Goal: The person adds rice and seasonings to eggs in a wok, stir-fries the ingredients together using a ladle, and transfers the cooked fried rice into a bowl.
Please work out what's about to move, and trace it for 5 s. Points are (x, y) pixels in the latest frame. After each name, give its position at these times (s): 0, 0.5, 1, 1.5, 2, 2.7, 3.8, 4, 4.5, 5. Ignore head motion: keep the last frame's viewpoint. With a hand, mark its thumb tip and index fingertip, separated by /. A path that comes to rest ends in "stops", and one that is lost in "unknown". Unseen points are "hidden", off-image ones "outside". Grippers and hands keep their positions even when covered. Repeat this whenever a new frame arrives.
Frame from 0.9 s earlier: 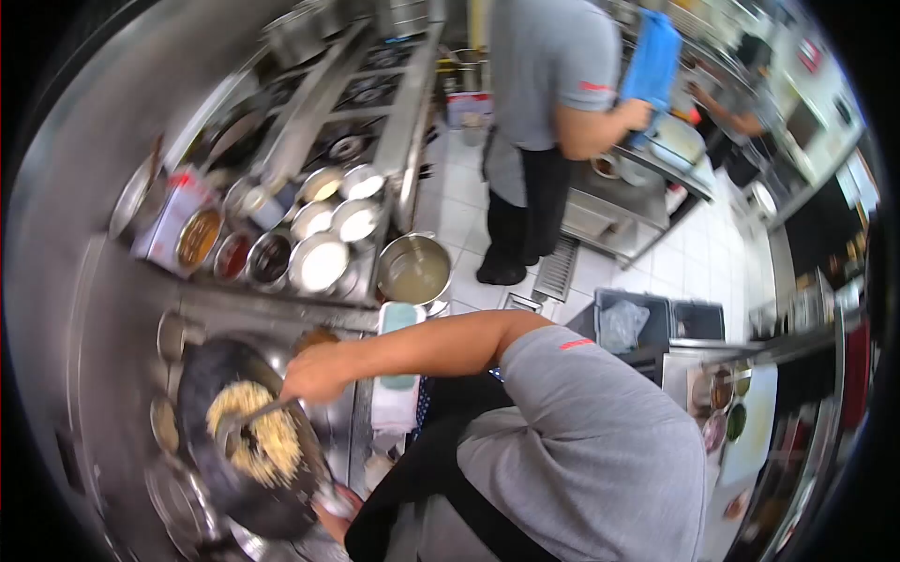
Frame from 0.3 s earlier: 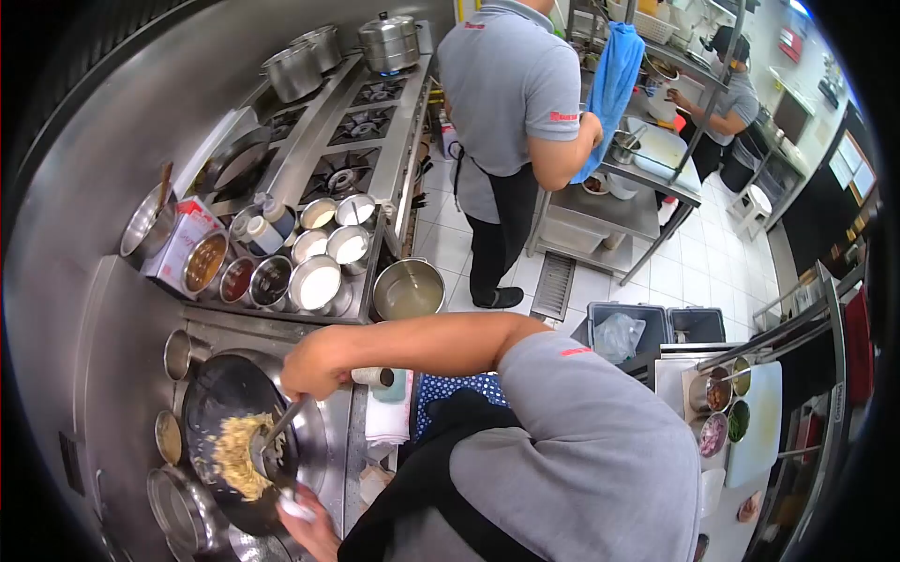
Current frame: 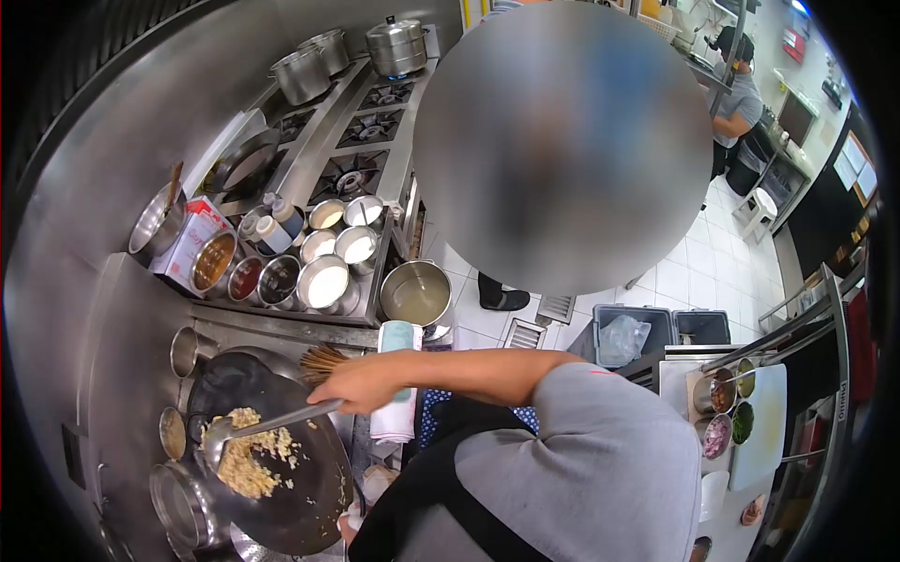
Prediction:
black wok: (270, 452) (255, 448) (226, 466) (286, 521) outside outside (588, 513) (595, 515) (604, 533) outside
long steel ladle: (264, 426) (253, 424) (219, 416) (314, 492) outside (696, 543) (695, 494) (703, 497) outside outside
white cloth pot holder: (350, 521) (324, 510) (283, 506) (378, 536) (537, 558) (630, 502) (594, 435) (601, 439) (610, 462) (602, 552)
egg fried rice: (249, 452) (249, 447) (243, 455) (305, 518) outside (602, 558) (564, 500) (565, 498) (565, 525) outside
left hand: (318, 507)/(325, 499) (300, 497)/(304, 487) (279, 506)/(279, 502) (367, 531)/(363, 529) outside (628, 508)/(621, 512) (591, 445)/(585, 449) (597, 447)/(591, 452) (607, 470)/(599, 475) (600, 552)/(593, 554)
right hand: (339, 414)/(311, 407) (345, 445)/(321, 424) (327, 435)/(295, 413) (354, 451)/(339, 455) (426, 517)/(426, 536) (665, 536)/(655, 547) (648, 488)/(666, 505) (653, 488)/(669, 507) (605, 513)/(608, 553) (501, 536)/outside

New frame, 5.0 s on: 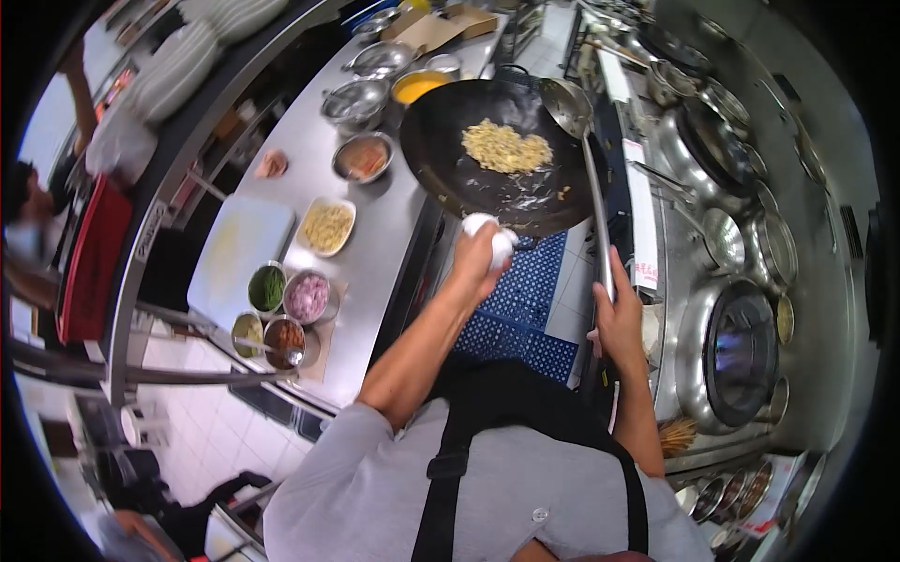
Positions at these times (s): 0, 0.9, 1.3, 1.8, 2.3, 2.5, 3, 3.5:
black wok: (503, 155) (516, 230) (494, 276) (474, 292) (474, 273) (477, 272) (487, 278) (487, 274)
long steel ladle: (595, 194) (604, 269) (462, 245) (364, 225) (365, 230) (361, 231) (358, 238) (350, 234)
white cloth pot holder: (491, 239) (487, 337) (478, 339) (459, 357) (460, 345) stops
egg fried rice: (506, 148) (576, 208) (424, 190) (326, 210) (327, 225) stops
left hand: (495, 241)/(500, 240) (498, 318)/(499, 313) (485, 330)/(487, 329) (466, 348)/(469, 347) (466, 336)/(468, 334) (469, 337)/(471, 333) (477, 344)/(479, 338) (473, 341)/(478, 334)
right hand: (600, 297)/(612, 261) (622, 329)/(611, 314) (524, 311)/(514, 283) (428, 275)/(412, 243) (427, 273)/(407, 242) (425, 274)/(405, 243) (419, 280)/(399, 250) (419, 279)/(396, 247)

